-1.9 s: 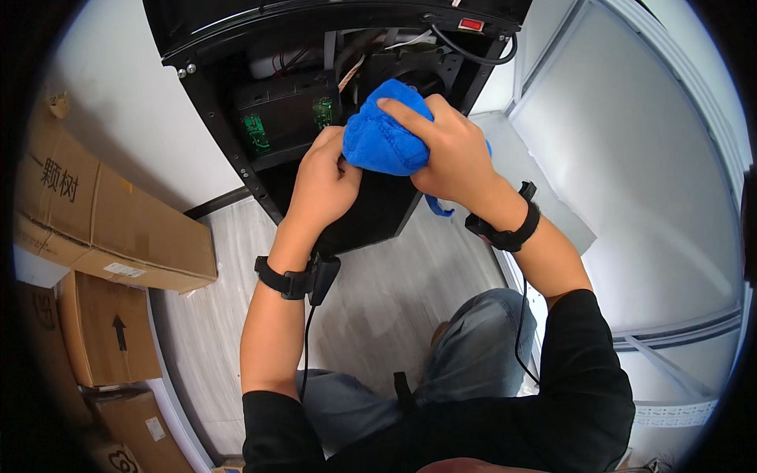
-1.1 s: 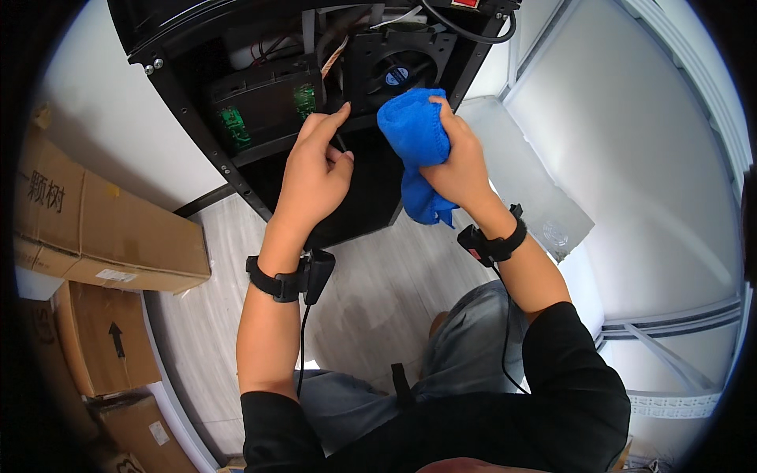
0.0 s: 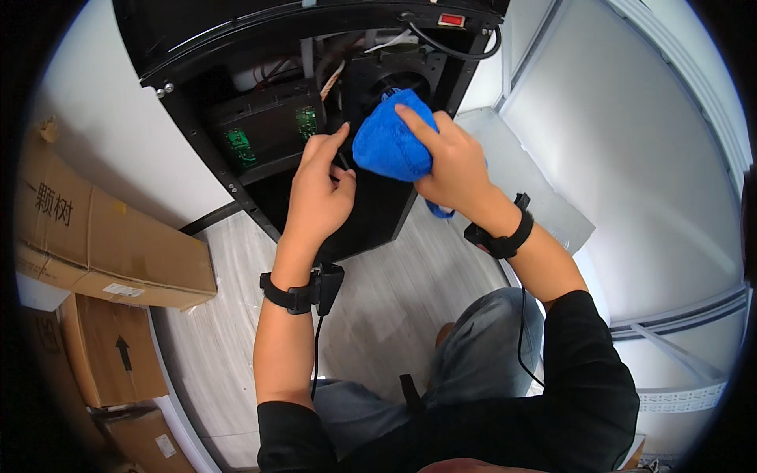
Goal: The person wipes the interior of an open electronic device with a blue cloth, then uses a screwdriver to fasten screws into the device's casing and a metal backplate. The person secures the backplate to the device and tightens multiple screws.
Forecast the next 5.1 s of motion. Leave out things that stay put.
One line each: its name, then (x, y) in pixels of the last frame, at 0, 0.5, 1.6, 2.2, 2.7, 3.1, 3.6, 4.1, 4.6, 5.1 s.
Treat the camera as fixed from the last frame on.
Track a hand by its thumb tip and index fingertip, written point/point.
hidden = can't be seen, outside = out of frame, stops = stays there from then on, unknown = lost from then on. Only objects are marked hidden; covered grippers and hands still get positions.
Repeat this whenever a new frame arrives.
folded bright blue cloth: (392, 138) (369, 140) (402, 138) (401, 140) (377, 153) (394, 152) (393, 192) (271, 219) (289, 240) (322, 221)
left hand: (344, 175)/(350, 127) (347, 173)/(350, 145) (345, 174)/(346, 127) (349, 171)/(347, 128) (344, 171)/(347, 126) (347, 171)/(351, 127) (319, 176)/(330, 138) (257, 240)/(256, 230) (266, 234)/(258, 237) (275, 254)/(273, 252)
right hand: (424, 165)/(399, 106) (390, 166)/(370, 101) (440, 157)/(409, 107) (432, 154)/(408, 107) (406, 168)/(377, 114) (415, 160)/(393, 119) (394, 209)/(369, 157) (282, 233)/(274, 193) (290, 252)/(286, 229) (332, 235)/(320, 214)

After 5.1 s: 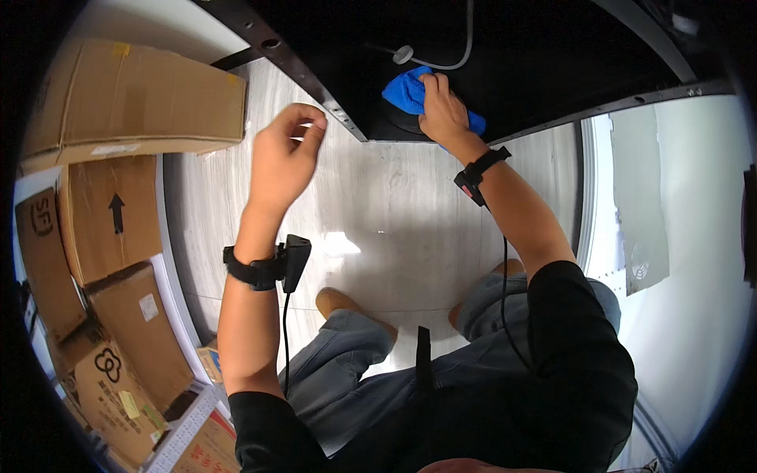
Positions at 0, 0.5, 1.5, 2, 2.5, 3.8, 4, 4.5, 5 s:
folded bright blue cloth: (410, 92) (414, 120) (448, 106) (455, 91) (402, 149) hidden hidden hidden hidden
left hand: (322, 124)/(321, 120) (373, 165)/(361, 126) (395, 173)/(389, 150) (389, 190)/(382, 174) (374, 151)/(370, 146) unknown
right hand: (417, 114)/(411, 82) (438, 147)/(420, 127) (442, 129)/(449, 104) (443, 113)/(455, 86) (410, 166)/(400, 148) unknown

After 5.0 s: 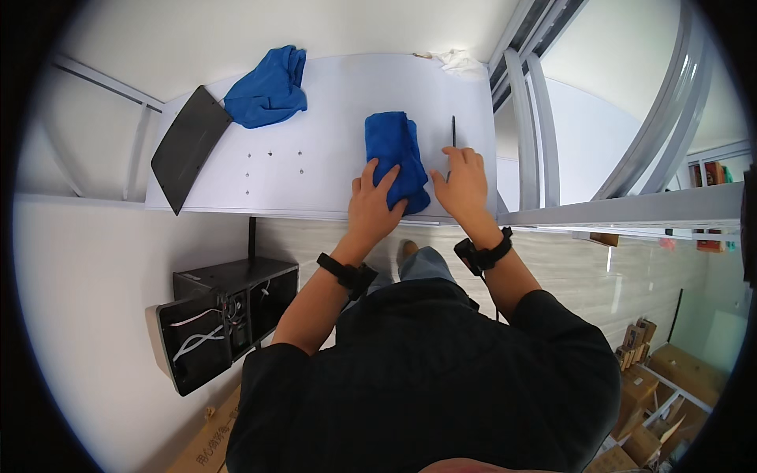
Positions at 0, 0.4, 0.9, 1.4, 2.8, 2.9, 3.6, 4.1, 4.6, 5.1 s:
gray-handled screwdriver: (454, 144) (459, 153) (247, 120) (236, 97) (191, 290) (191, 289) (188, 285) (191, 283) (193, 281) (200, 278)
black metal backplate: (189, 147) (189, 147) (189, 147) (189, 152) (201, 353) (201, 352) (201, 344) (203, 341) (198, 341) (198, 331)
left hand: (401, 204)/(398, 168) (347, 198)/(342, 173) (188, 218)/(186, 215) (192, 203)/(190, 201) (209, 388)/(209, 389) (209, 385)/(209, 387) (208, 379)/(208, 382) (206, 379)/(206, 382) (187, 374)/(167, 375) (186, 366)/(167, 363)
right hand: (435, 174)/(447, 145) (455, 171)/(467, 142) (242, 135)/(245, 128) (227, 110)/(237, 106) (191, 306)/(190, 299) (190, 305)/(189, 299) (185, 300)/(185, 292) (189, 299)/(190, 291) (189, 297)/(190, 289) (198, 294)/(198, 284)

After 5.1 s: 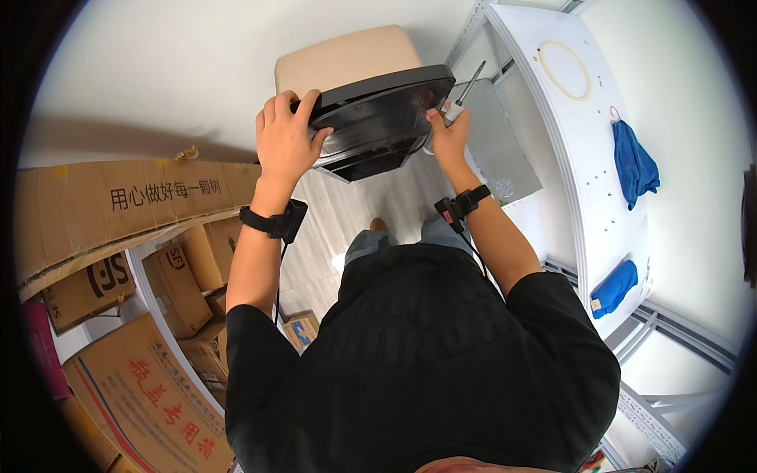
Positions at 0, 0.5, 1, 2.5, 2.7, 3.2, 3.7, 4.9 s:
gray-handled screwdriver: (454, 111) (443, 94) (412, 91) (620, 230) (611, 216) (551, 201) (436, 204) (393, 175)
small screw: hidden hidden hidden (615, 174) (599, 154) (502, 148) (374, 153) (360, 103)
left hand: (324, 128)/(317, 91) (322, 120)/(314, 96) (352, 111)/(347, 84) (615, 173)/(613, 176) (597, 148)/(599, 156) (498, 141)/(504, 148) (372, 145)/(377, 151) (351, 104)/(355, 82)
right hand: (432, 111)/(444, 109) (419, 100)/(439, 82) (402, 99)/(417, 72) (614, 249)/(620, 231) (607, 240)/(614, 219) (560, 229)/(557, 200) (457, 236)/(447, 205) (400, 205)/(405, 187)

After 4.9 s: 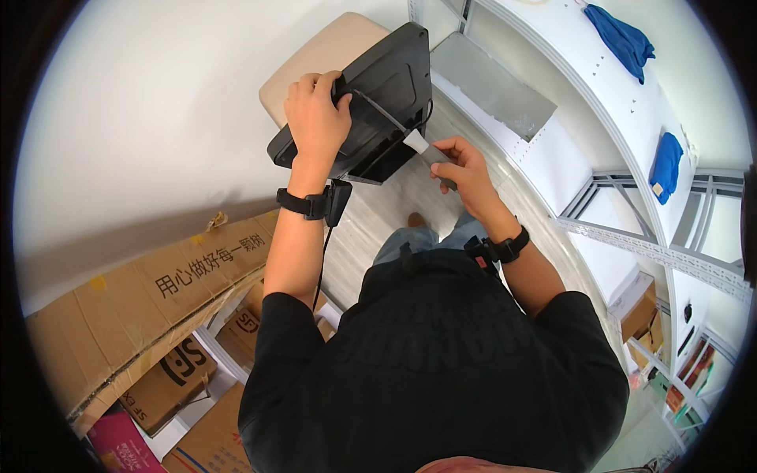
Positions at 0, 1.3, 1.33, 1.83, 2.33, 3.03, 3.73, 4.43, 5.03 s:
gray-handled screwdriver: (416, 142) (404, 122) (404, 122) (402, 122) (405, 123) (402, 124) (476, 126) (644, 154) (652, 149)
right hand: (436, 166)/(433, 148) (431, 147)/(456, 118) (432, 146)/(457, 117) (433, 150)/(459, 124) (433, 156)/(462, 123) (426, 156)/(446, 129) (502, 159)/(495, 141) (645, 172)/(646, 162) (653, 169)/(655, 158)

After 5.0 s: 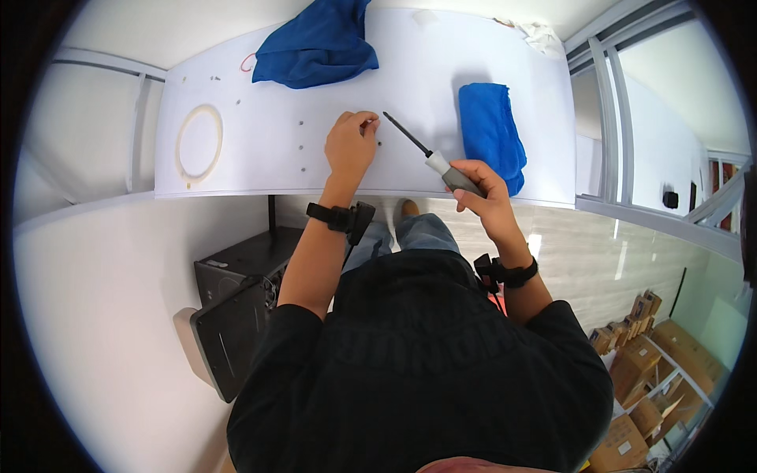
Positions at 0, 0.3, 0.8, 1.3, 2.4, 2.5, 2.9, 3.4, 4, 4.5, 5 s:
gray-handled screwdriver: (439, 163) (390, 175) (317, 234) (281, 316) (249, 316) (248, 317) (243, 318) (234, 320) (236, 319) (232, 327) (237, 316)
small screw: (376, 119) (317, 151) (249, 246) (242, 310) (200, 318) (198, 318) (200, 322) hidden hidden hidden hidden
left hand: (374, 124)/(372, 117) (308, 141)/(316, 139) (250, 245)/(253, 239) (241, 308)/(244, 302) (205, 315)/(186, 308) (207, 312)/(192, 303) stops
right hand: (454, 192)/(453, 166) (418, 193)/(404, 170) (346, 238)/(326, 225) (307, 322)/(287, 313) (269, 327)/(259, 312) (268, 328)/(259, 313) (263, 329)/(253, 313) (261, 329)/(249, 311) (256, 329)/(259, 299) (256, 336)/(255, 311) (260, 330)/(264, 298)

